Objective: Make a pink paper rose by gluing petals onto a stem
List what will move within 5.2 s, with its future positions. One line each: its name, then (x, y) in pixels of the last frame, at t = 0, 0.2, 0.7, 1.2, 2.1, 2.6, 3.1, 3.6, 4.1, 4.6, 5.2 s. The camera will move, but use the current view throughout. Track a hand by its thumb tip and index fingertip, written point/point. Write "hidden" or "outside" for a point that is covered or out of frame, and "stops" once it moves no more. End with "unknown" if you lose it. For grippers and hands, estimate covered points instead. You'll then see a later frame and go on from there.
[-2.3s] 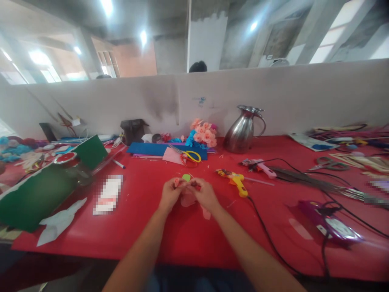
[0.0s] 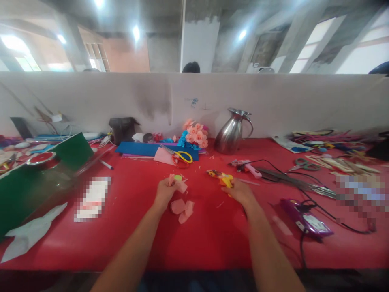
pink paper rosebud on stem: (171, 179) (172, 179) (170, 178) (171, 178) (172, 180) (172, 180) (172, 180) (170, 180) (170, 183) (172, 171) (176, 174)
yellow glue gun: (226, 180) (225, 176) (205, 180) (199, 184) (202, 183) (203, 184) (210, 180) (215, 178) (221, 180) stops
pink paper petal: (181, 187) (181, 187) (178, 189) (177, 188) (178, 190) (177, 189) (178, 189) (179, 189) (182, 187) (188, 171) (183, 174)
left hand: (181, 184)/(180, 183) (180, 186)/(179, 185) (174, 188)/(175, 186) (175, 188)/(177, 187) (177, 189)/(179, 188) (174, 190)/(176, 188) (175, 190)/(176, 189) (177, 189)/(177, 187) (179, 188)/(179, 189) (173, 179)/(176, 182) (177, 181)/(180, 186)
right hand: (225, 187)/(229, 186) (224, 183)/(225, 184) (200, 186)/(201, 192) (196, 193)/(195, 188) (199, 189)/(198, 183) (199, 190)/(197, 184) unknown

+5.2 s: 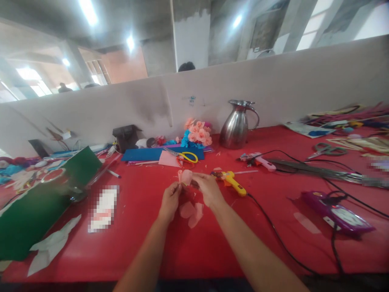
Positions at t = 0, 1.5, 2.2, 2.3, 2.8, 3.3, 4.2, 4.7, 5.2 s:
left hand: (182, 184)/(186, 189) (182, 184)/(187, 186) (182, 185)/(184, 181) (182, 185)/(183, 182) (180, 188)/(183, 184) (181, 188)/(184, 184) (182, 184)/(184, 187) (185, 187)/(186, 187) (179, 183)/(178, 186)
right hand: (190, 175)/(188, 177) (187, 176)/(185, 180) (187, 175)/(185, 178) (187, 175)/(186, 178) (185, 179)/(186, 177) (185, 181)/(185, 180) (188, 183)/(185, 184) (187, 183)/(188, 185) (184, 183)/(184, 183)

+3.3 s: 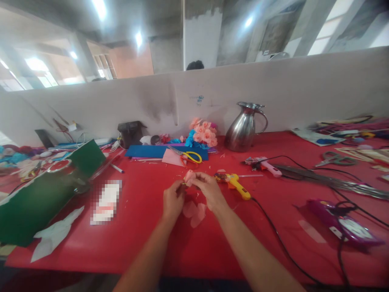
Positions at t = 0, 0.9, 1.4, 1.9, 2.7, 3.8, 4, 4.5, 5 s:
right hand: (190, 180)/(190, 180) (193, 183)/(190, 184) (192, 183)/(193, 185) (189, 182)/(188, 183) (187, 184)/(186, 185) (192, 180)/(189, 170) (189, 183)/(186, 179) (185, 186)/(180, 185) (186, 188)/(180, 189)

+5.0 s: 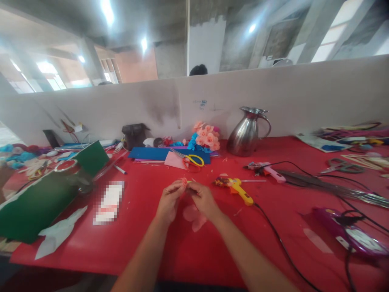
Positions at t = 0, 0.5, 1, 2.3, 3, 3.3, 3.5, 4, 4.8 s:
pink paper rosebud on stem: (184, 182) (183, 183) (183, 180) (182, 185) (181, 182) (180, 180) (176, 180) (181, 182) (186, 185)
right hand: (188, 192)/(182, 193) (188, 191)/(182, 193) (190, 192)/(181, 191) (187, 190)/(180, 189) (187, 190)/(182, 193) (186, 190)/(181, 192) (188, 188)/(184, 189) stops

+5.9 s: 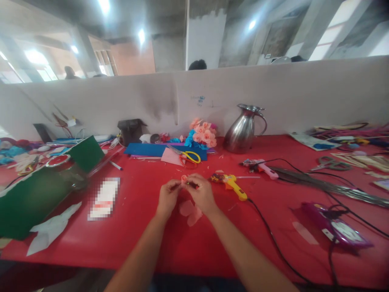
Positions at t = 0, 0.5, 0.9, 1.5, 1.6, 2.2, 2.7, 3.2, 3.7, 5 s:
pink paper rosebud on stem: (184, 180) (184, 178) (179, 175) (179, 174) (180, 175) (174, 172) (172, 174) (170, 179) (168, 182) (162, 168)
yellow glue gun: (231, 182) (231, 182) (231, 182) (231, 182) (231, 182) (231, 182) (231, 182) (231, 182) (231, 183) (239, 179)
pink paper petal: hidden hidden hidden hidden hidden (185, 208) (185, 208) (187, 184) (182, 187) (171, 175)
left hand: (184, 185)/(186, 184) (184, 185)/(185, 185) (183, 183)/(184, 182) (183, 183)/(184, 183) (183, 184)/(183, 184) (174, 181)/(175, 183) (177, 180)/(176, 184) (181, 182)/(182, 184) (183, 183)/(180, 191) (174, 172)/(172, 177)
right hand: (183, 183)/(183, 184) (182, 182)/(183, 183) (184, 181)/(183, 182) (185, 182)/(183, 182) (184, 183)/(182, 183) (190, 211)/(186, 206) (188, 212)/(190, 208) (184, 189)/(186, 184) (233, 190)/(234, 184) (190, 160)/(190, 148)

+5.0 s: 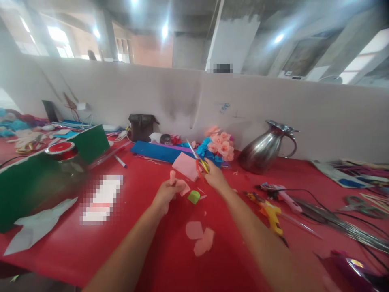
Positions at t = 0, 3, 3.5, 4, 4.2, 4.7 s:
pink paper rosebud on stem: (173, 177) (155, 172) (154, 171) (154, 169) (158, 170) (159, 172)
yellow-handled scissors: (200, 160) (193, 200) (193, 200) (193, 201) (193, 201) hidden
pink paper petal: (182, 187) (172, 175) (171, 175) (171, 175) (174, 179) (175, 180)
left hand: (186, 185)/(182, 189) (175, 174)/(167, 184) (174, 174)/(164, 184) (172, 170)/(168, 178) (175, 173)/(171, 182) (177, 174)/(173, 183)
right hand: (202, 172)/(203, 158) (193, 200)/(191, 199) (193, 200)/(190, 199) (190, 203)/(189, 199) (192, 204)/(189, 197) unknown

